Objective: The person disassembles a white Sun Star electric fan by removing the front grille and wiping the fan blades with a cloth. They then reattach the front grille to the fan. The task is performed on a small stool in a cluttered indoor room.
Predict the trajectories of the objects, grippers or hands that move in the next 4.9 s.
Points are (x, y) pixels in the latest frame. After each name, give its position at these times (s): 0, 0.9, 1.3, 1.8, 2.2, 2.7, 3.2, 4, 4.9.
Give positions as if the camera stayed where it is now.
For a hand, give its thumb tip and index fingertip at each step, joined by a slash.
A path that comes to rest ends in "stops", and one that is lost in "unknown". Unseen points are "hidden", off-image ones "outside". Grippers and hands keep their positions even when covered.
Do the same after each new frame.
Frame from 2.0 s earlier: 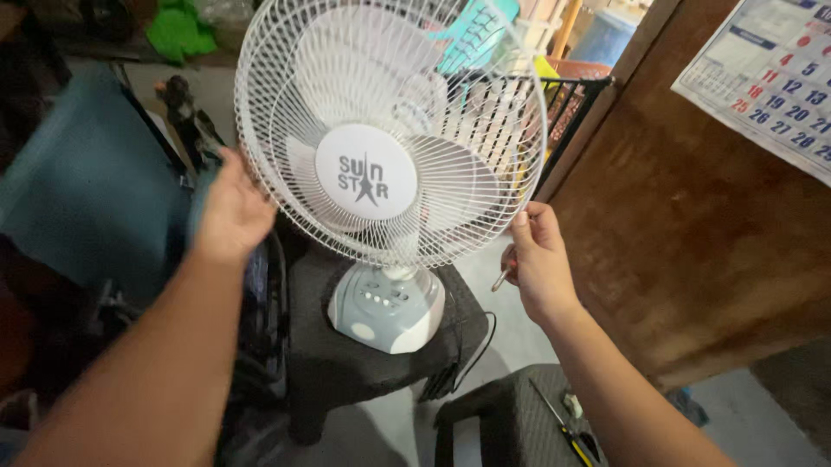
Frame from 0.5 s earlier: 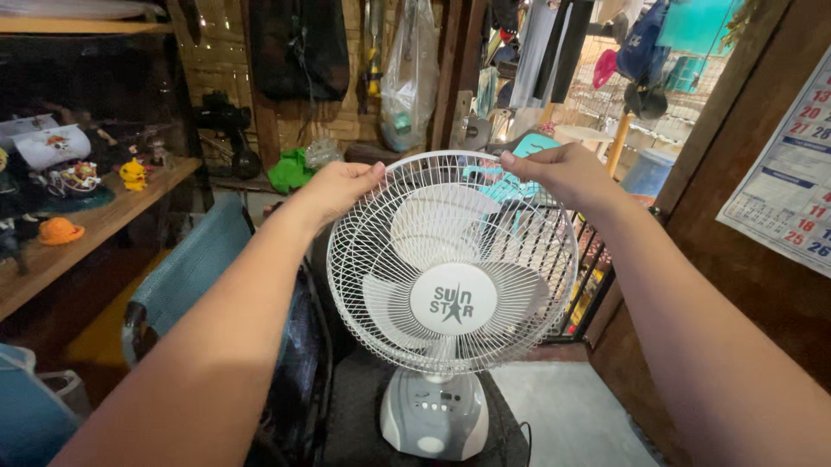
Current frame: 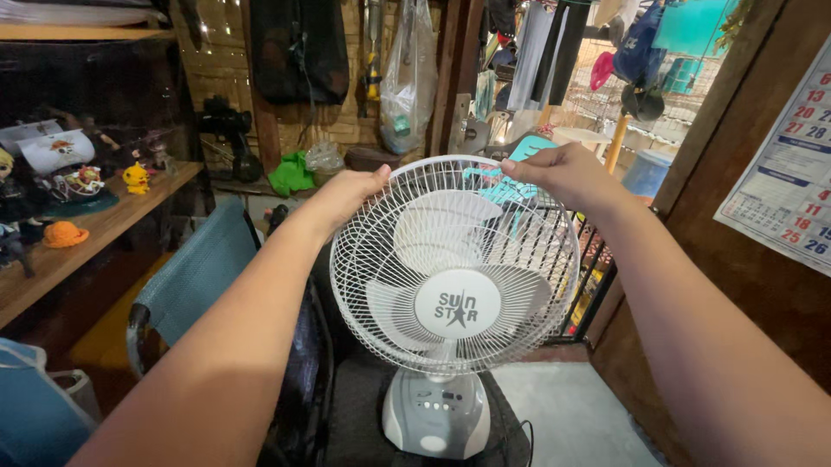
white electric desk fan: (447, 327) (441, 332) (444, 331) (446, 331) (441, 312) (429, 315) (435, 323) stops
round white wire front grille: (456, 288) (451, 298) (455, 299) outside stops
white plastic grille retaining ring: (454, 265) (450, 270) (455, 272) (466, 268) (479, 211) (522, 227) (523, 258) (393, 255) outside
left hand: (387, 167)/(400, 192) (399, 171)/(398, 187) (400, 170)/(396, 177) (387, 160)/(392, 174) (352, 304)/(330, 287) (358, 331)/(316, 315) (352, 335)/(318, 325) (309, 379)/(262, 372) outside
right hand: (508, 168)/(516, 179) (504, 171)/(518, 184) (506, 169)/(524, 178) (514, 166)/(522, 177) (575, 179)/(570, 192) (630, 289)/(620, 297) (623, 274)/(627, 298) (522, 345)/(552, 318) outside

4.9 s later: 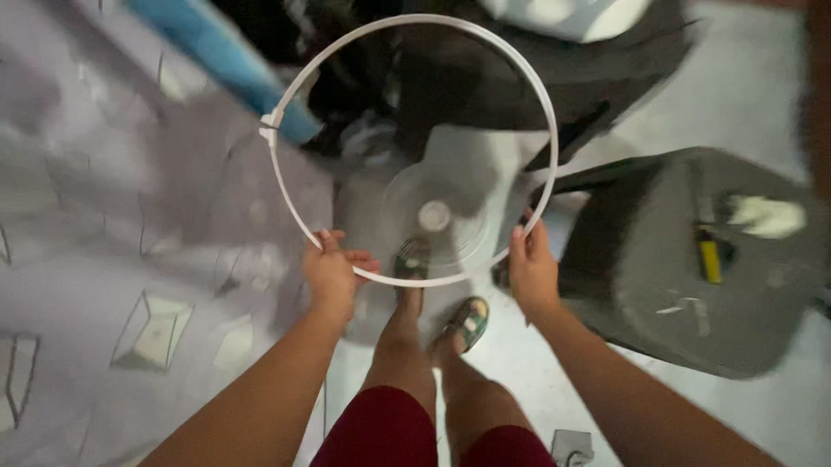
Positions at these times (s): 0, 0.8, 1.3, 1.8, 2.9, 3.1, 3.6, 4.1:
round white wire front grille: (435, 217) (425, 225) (433, 236) (464, 207) (499, 254) (553, 266) (788, 355) outside
white plastic grille retaining ring: (413, 149) (381, 229) (397, 253) (410, 213) (490, 246) (546, 272) (767, 355) outside
red-handled screwdriver: (504, 270) (450, 295) (466, 290) (484, 284) (552, 364) (625, 413) outside outside
left hand: (325, 231)/(342, 235) (344, 278)/(355, 280) (357, 287)/(369, 291) (357, 252)/(373, 257) (418, 282)/(433, 294) (468, 302)/(477, 329) (701, 364)/(650, 352) (829, 356)/(779, 343)
right hand: (515, 230)/(526, 212) (445, 272)/(443, 276) (462, 263)/(462, 269) (484, 257)/(486, 269) (550, 311)/(545, 319) (622, 346)/(614, 345) outside outside

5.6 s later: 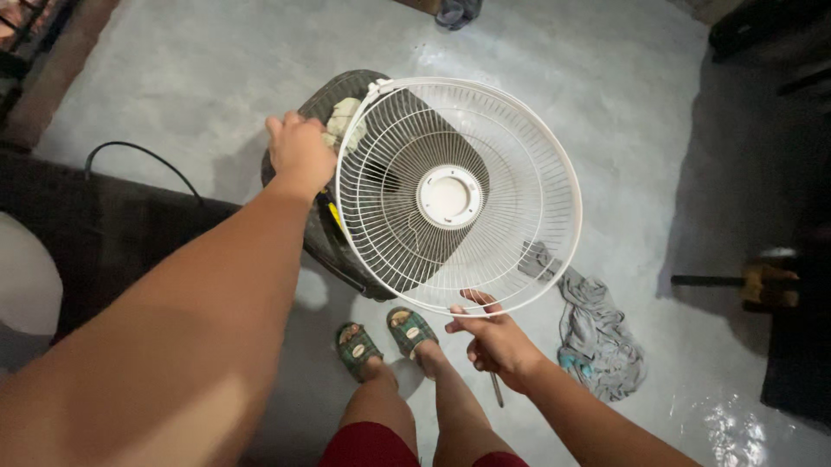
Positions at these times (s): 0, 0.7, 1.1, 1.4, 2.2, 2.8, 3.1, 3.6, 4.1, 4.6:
round white wire front grille: (451, 197) (439, 202) (424, 232) stops
white plastic grille retaining ring: (458, 195) (427, 206) (241, 246) stops
red-handled screwdriver: (493, 379) (516, 350) (488, 357) (373, 362) outside (418, 263) (385, 270) hidden hidden hidden
left hand: (331, 148)/(323, 133) (313, 167)/(300, 162) (307, 183)/(278, 156) (253, 226)/(256, 224) unknown
right hand: (453, 315)/(464, 297) (437, 317)/(434, 331) (422, 323)/(411, 323) (363, 336)/(353, 333) outside (419, 247)/(417, 248) (390, 254)/(390, 256) unknown

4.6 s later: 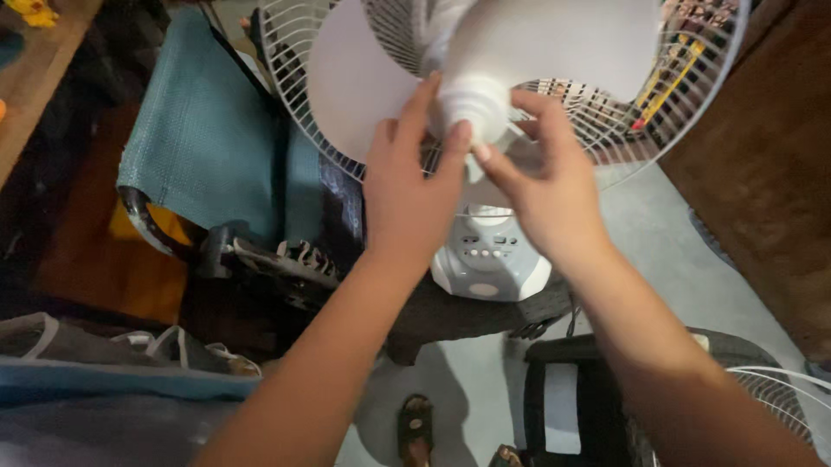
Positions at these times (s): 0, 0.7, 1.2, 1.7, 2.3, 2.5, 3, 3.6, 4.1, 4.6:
white electric desk fan: (480, 143) (502, 145) (513, 158) (533, 171) (489, 128) (490, 135) (459, 140) (479, 120) (472, 128) (487, 120)
left hand: (469, 131)/(436, 75) (480, 112)/(495, 32) (496, 114)/(520, 34) (568, 173)/(500, 75) (382, 59)/(371, 40) (313, 33)/(355, 63) (406, 114)/(330, 65) (470, 7)/outside outside (475, 117)/(431, 43)
right hand: (481, 152)/(509, 102) (511, 160)/(532, 114) (523, 164)/(540, 120) (785, 110)/(826, 86) (415, 209)/(489, 127) (373, 223)/(441, 130) (501, 84)/(579, 21) (563, 55)/(582, 28) (561, 144)/(608, 80) (620, 111)/(643, 58)

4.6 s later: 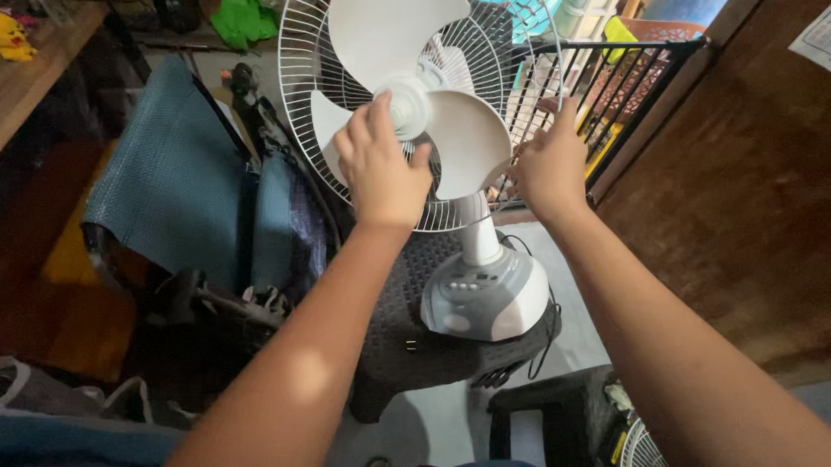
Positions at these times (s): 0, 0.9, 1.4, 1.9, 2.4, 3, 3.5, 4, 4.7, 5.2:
white electric desk fan: (435, 156) (434, 170) (503, 187) (530, 201) (517, 186) (512, 176) (504, 161) (503, 157) (500, 158) (499, 143)
white fan blade cap nut: (399, 113) (399, 113) (399, 113) (399, 113) (399, 113) (547, 155) (521, 127) (494, 109) (479, 107) (475, 99)
left hand: (425, 152)/(386, 94) (423, 164)/(377, 109) (507, 186)/(470, 138) (540, 205)/(488, 169) (524, 178)/(490, 133) (521, 151)/(497, 105) (499, 76)/(484, 107) (496, 84)/(476, 113) (495, 88)/(478, 116) (487, 82)/(476, 123)
right hand: (536, 146)/(546, 107) (529, 179)/(545, 140) (599, 177)/(615, 159) (643, 197)/(694, 171) (539, 174)/(542, 156) (516, 154)/(544, 126) (505, 130)/(535, 131) (503, 112)/(531, 129) (500, 114)/(522, 148) (496, 107)/(517, 140)

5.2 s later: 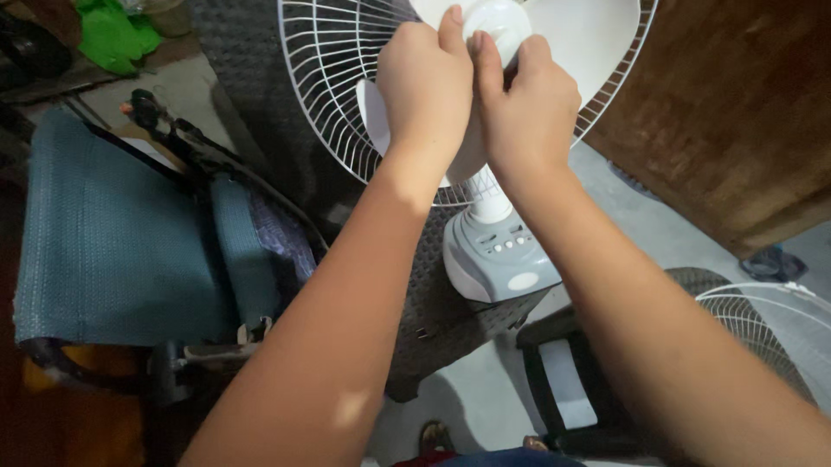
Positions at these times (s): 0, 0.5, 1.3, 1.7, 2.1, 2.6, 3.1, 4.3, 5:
white electric desk fan: (488, 91) (495, 98) (495, 102) (505, 102) (507, 107) (510, 112) (515, 115) (505, 120) (498, 125)
white fan blade cap nut: (504, 45) (509, 49) (507, 64) (531, 62) (555, 72) (577, 90) (566, 94) (605, 103) (550, 107)
left hand: (457, 9)/(451, 70) (462, 12)/(453, 66) (470, 22)/(458, 70) (476, 29)/(465, 81) (480, 38)/(465, 88) (478, 51)/(461, 102) (478, 53)/(464, 107) (468, 66)/(454, 119) (459, 76)/(456, 124)
right hand: (478, 42)/(511, 82) (480, 57)/(525, 75) (500, 60)/(484, 95) (506, 82)/(528, 60) (534, 100)/(569, 75) (544, 95)/(556, 99) (546, 86)/(548, 107) (512, 135)/(532, 103) (496, 114)/(536, 109)

